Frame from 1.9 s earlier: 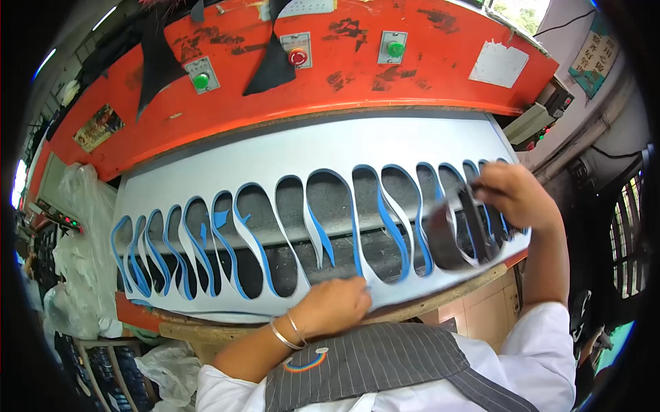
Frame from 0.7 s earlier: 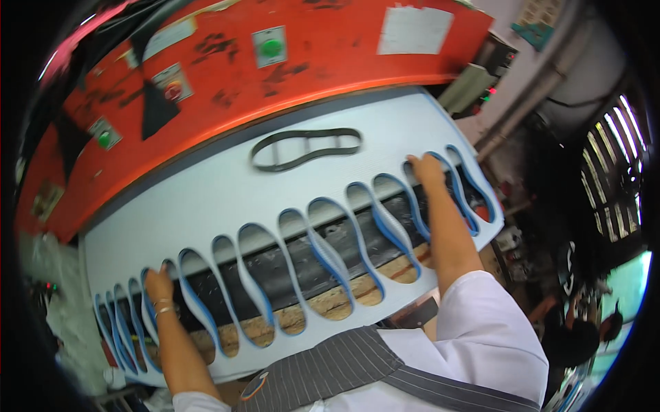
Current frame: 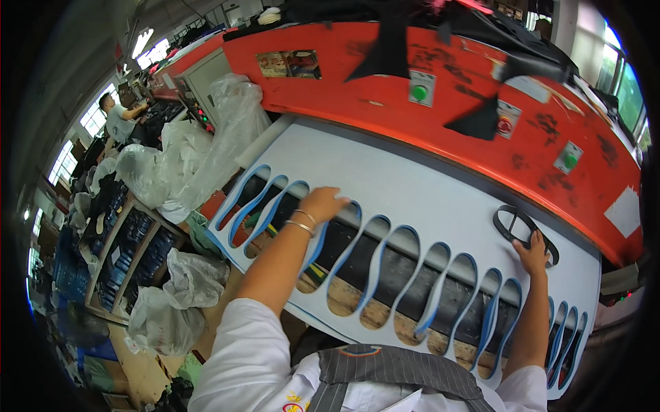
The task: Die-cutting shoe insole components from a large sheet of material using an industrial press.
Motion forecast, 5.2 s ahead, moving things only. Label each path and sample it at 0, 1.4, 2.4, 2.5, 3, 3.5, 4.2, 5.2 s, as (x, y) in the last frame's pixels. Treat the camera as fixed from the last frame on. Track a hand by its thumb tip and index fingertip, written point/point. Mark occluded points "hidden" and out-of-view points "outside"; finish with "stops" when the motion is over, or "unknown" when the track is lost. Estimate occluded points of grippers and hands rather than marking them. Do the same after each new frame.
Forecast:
metal insole cutting die: (525, 234) (291, 140) (292, 105) (292, 105) hidden hidden (303, 129) (315, 139)
stack of white and blue foam sheets: (407, 242) (286, 172) (348, 142) (348, 142) (348, 142) (417, 191) (376, 206) (376, 206)
left hand: (347, 201)/(336, 192) (264, 171)/(270, 156) (323, 129)/(325, 120) (383, 130)/(388, 127) (437, 109)/(431, 118) (383, 183)/(375, 188) (272, 137)/(275, 132) (269, 155)/(270, 147)
right hand: (512, 245)/(535, 231) (279, 172)/(298, 150) (443, 110)/(460, 93) (540, 136)/(555, 134) (606, 148)/(609, 162) (356, 137)/(356, 132) (284, 140)/(283, 135) (272, 147)/(270, 141)

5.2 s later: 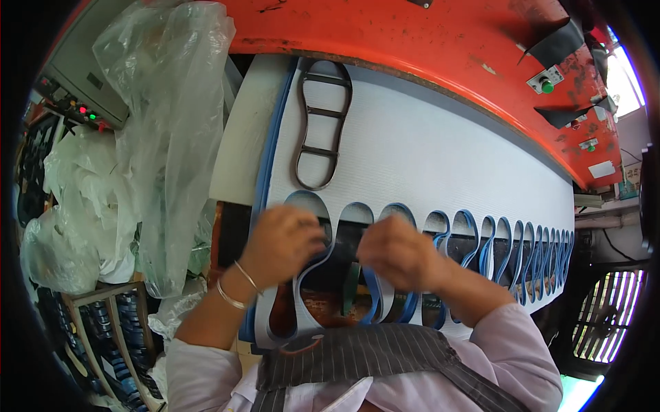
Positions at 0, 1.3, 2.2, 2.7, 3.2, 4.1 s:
metal insole cutting die: (323, 124) (323, 124) (323, 124) (323, 124) (323, 124) (316, 149)
green and yellow hammer: (356, 288) (496, 124) (415, 197) (427, 184) (368, 223) (397, 307)
right hand: (368, 265)/(363, 256) outside (444, 282)/(430, 285) (443, 207)/(424, 219) (410, 294)/(421, 282) (308, 171)/(332, 154)

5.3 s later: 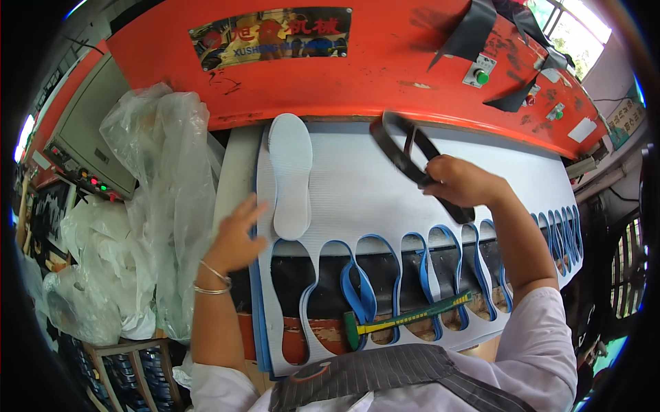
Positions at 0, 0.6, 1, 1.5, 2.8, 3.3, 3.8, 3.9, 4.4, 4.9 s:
metal insole cutting die: (418, 163) (407, 184) (325, 187) (324, 190) hidden (408, 127) (401, 157) (400, 159) (396, 154) (416, 148)
stack of white and blue foam sheets: (407, 237) (407, 237) (407, 237) (407, 237) (490, 172) (486, 170) (507, 178) stops
left hand: (266, 232)/(260, 198) (310, 194)/(311, 174) (292, 224)/(295, 205) (299, 218)/(300, 201) (496, 192)/(482, 203) (496, 225)/(485, 233) (412, 209)/(410, 206) (412, 215)/(409, 213) (412, 215)/(405, 209) (430, 206)/(392, 167)
right hand: (426, 194)/(435, 186) (378, 232)/(402, 211) (327, 251)/(334, 211) (343, 238)/(344, 200) (530, 214)/(520, 198) (532, 235)/(530, 221) (427, 207)/(425, 203) (425, 215)/(424, 210) (410, 178)/(394, 166) (404, 125)/(403, 120)

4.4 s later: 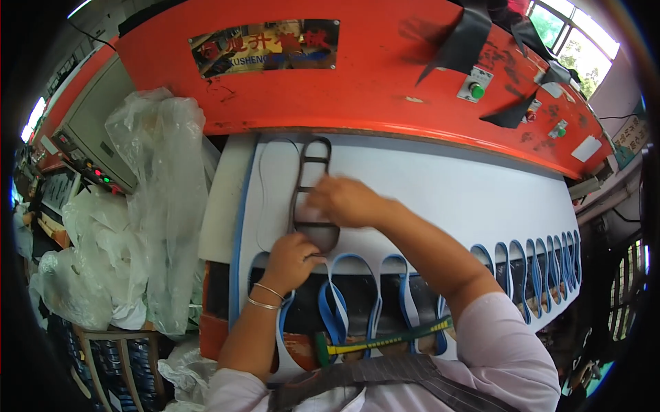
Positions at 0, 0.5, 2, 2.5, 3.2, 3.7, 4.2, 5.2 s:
metal insole cutting die: (315, 196) (332, 193) (327, 188) hidden hidden (328, 232) (330, 260) (344, 265)
stack of white and blue foam sheets: (402, 252) (402, 252) (428, 238) (436, 290) (408, 255) (396, 255) (397, 268) (397, 268)
left hand: (321, 260)/(313, 253) (338, 254)/(305, 211) (294, 175)/(292, 158) (526, 196)/(507, 195) (409, 302)/(390, 307) (404, 360)/(381, 357) (336, 318)/(331, 312) (359, 331)/(353, 326)
right hand: (325, 222)/(308, 210) (313, 172)/(311, 167) (325, 242)/(337, 183) (600, 178)/(603, 182) (466, 331)/(475, 298) (474, 348)/(480, 322) (343, 310)/(339, 306) (371, 322)/(363, 318)

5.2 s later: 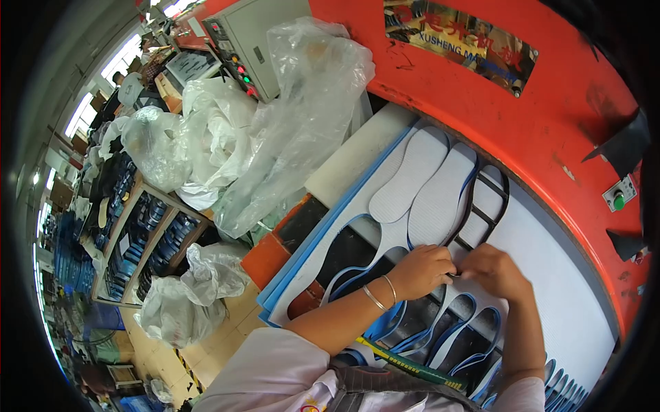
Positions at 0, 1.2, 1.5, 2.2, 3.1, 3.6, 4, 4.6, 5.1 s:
metal insole cutting die: (481, 216) (505, 275) (490, 231) (494, 227) hidden hidden (518, 195) (486, 236) (488, 231)
stack of white and blue foam sheets: (459, 288) (459, 288) (459, 288) (459, 288) (459, 288) (491, 277) (508, 269) (505, 319) (505, 319)
cut white and blue insole: (482, 214) (470, 202) (466, 206) (468, 200) hidden hidden (519, 230) stops
left hand: (450, 283)/(449, 276) (488, 206)/(493, 191) (485, 196)/(491, 186) (479, 190)/(483, 175) (595, 241)/(575, 243) (496, 291)/(477, 291) (479, 317)/(462, 317) (459, 294)/(458, 287) (460, 296)/(458, 290)
right hand: (466, 279)/(466, 269) (517, 245)/(519, 244) (511, 209)/(522, 207) (465, 271)/(498, 246) unknown

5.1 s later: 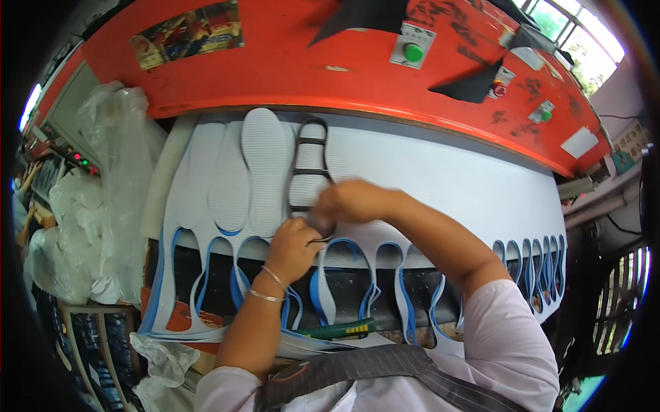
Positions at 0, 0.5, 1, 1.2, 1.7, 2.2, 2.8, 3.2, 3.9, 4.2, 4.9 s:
metal insole cutting die: (310, 177) (320, 181) (369, 200) (365, 182) (359, 181) (344, 195) (344, 195) (344, 195) (344, 195) (307, 139) (358, 160)
stack of white and blue foam sheets: (366, 237) (366, 237) (366, 237) (366, 237) (366, 237) (394, 240) (439, 258) (422, 256) (399, 217) (406, 197) (406, 197)
left hand: (323, 245)/(317, 242) (330, 245)/(298, 203) (320, 162)/(317, 151) (328, 152)/(332, 135) (328, 154)/(331, 136) (309, 175)/(306, 166) (429, 138)/(412, 149) (410, 302)/(392, 305) (395, 316)/(385, 314) (297, 193)/(297, 182) (354, 224)/(349, 221)
right hand: (328, 223)/(319, 216) (304, 175)/(298, 171) (381, 177)/(382, 180) (379, 161)/(383, 158) (354, 241)/(368, 197) (361, 244)/(380, 183) (580, 151)/(592, 152) (440, 331)/(437, 298) (435, 305)/(421, 293) (304, 190)/(302, 184) (360, 227)/(361, 222)

